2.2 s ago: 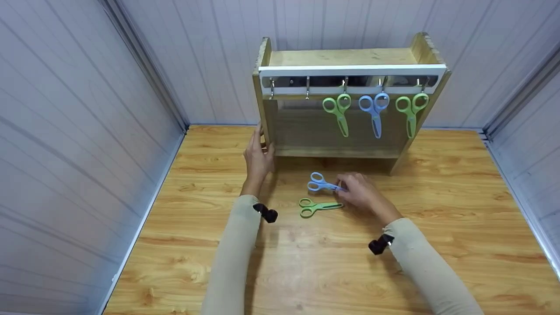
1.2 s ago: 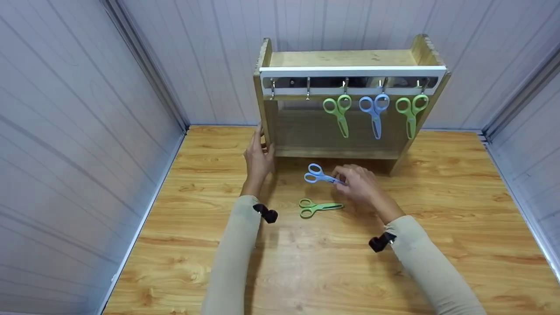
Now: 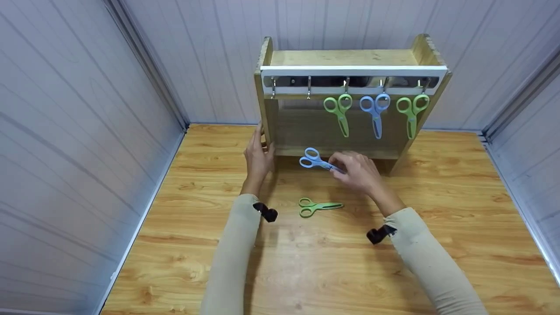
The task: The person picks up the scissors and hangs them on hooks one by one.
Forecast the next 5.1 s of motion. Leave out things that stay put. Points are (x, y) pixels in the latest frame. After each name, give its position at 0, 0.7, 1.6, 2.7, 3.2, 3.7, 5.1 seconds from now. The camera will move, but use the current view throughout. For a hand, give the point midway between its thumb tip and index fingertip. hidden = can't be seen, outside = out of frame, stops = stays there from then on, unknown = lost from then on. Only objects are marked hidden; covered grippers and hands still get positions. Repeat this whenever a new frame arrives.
blue scissors: (318, 162) (316, 155) (312, 145) (310, 131) (308, 125) (310, 118) (312, 116)
right hand: (328, 167) (326, 161) (322, 151) (320, 137) (318, 132) (319, 126) (320, 127)

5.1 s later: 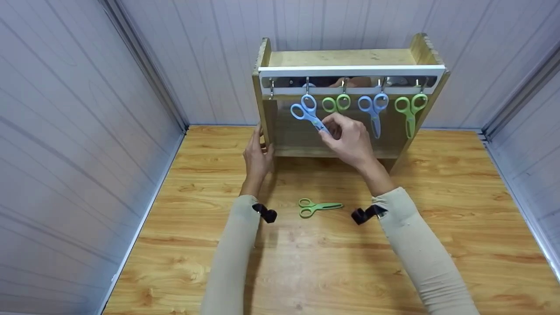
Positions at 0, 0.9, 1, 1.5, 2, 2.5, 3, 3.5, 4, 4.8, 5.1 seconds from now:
right hand: (318, 128) (316, 134) (316, 135) (314, 140) (309, 141) (311, 142) (313, 145) (314, 151) (315, 158) (316, 167) (318, 173)

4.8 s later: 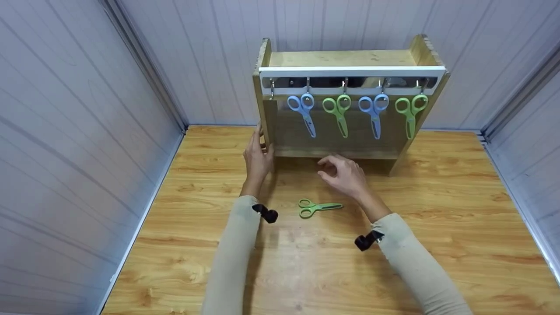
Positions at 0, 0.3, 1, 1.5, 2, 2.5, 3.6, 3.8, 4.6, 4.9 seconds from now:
right hand: (316, 168) (318, 173) (318, 185) (319, 189) (320, 196) (320, 201) (324, 205) stops

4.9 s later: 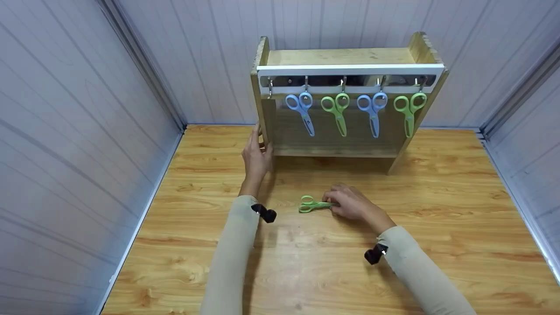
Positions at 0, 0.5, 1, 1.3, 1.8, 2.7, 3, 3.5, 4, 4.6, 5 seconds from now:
green scissors: (318, 205) (318, 207) (317, 198) (317, 194) (316, 187) (314, 175) (313, 173) (310, 163) (304, 154) (299, 145) (294, 140)
right hand: (325, 204) (325, 204) (324, 199) (324, 194) (325, 188) (323, 177) (321, 175) (317, 168) (312, 162) (307, 153) (302, 148)

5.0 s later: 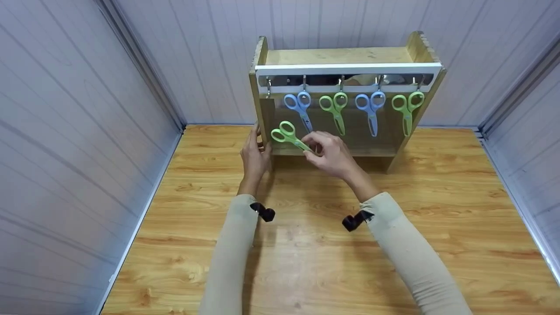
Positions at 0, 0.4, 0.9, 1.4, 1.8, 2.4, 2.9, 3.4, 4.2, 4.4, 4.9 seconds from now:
green scissors: (293, 139) (286, 131) (279, 123) (275, 117) (274, 114) (275, 116) (274, 117) (272, 116) (269, 113) stops
right hand: (301, 148) (294, 140) (287, 132) (283, 126) (281, 124) (282, 128) (285, 134) (283, 137) (275, 142) (276, 142) (280, 140)

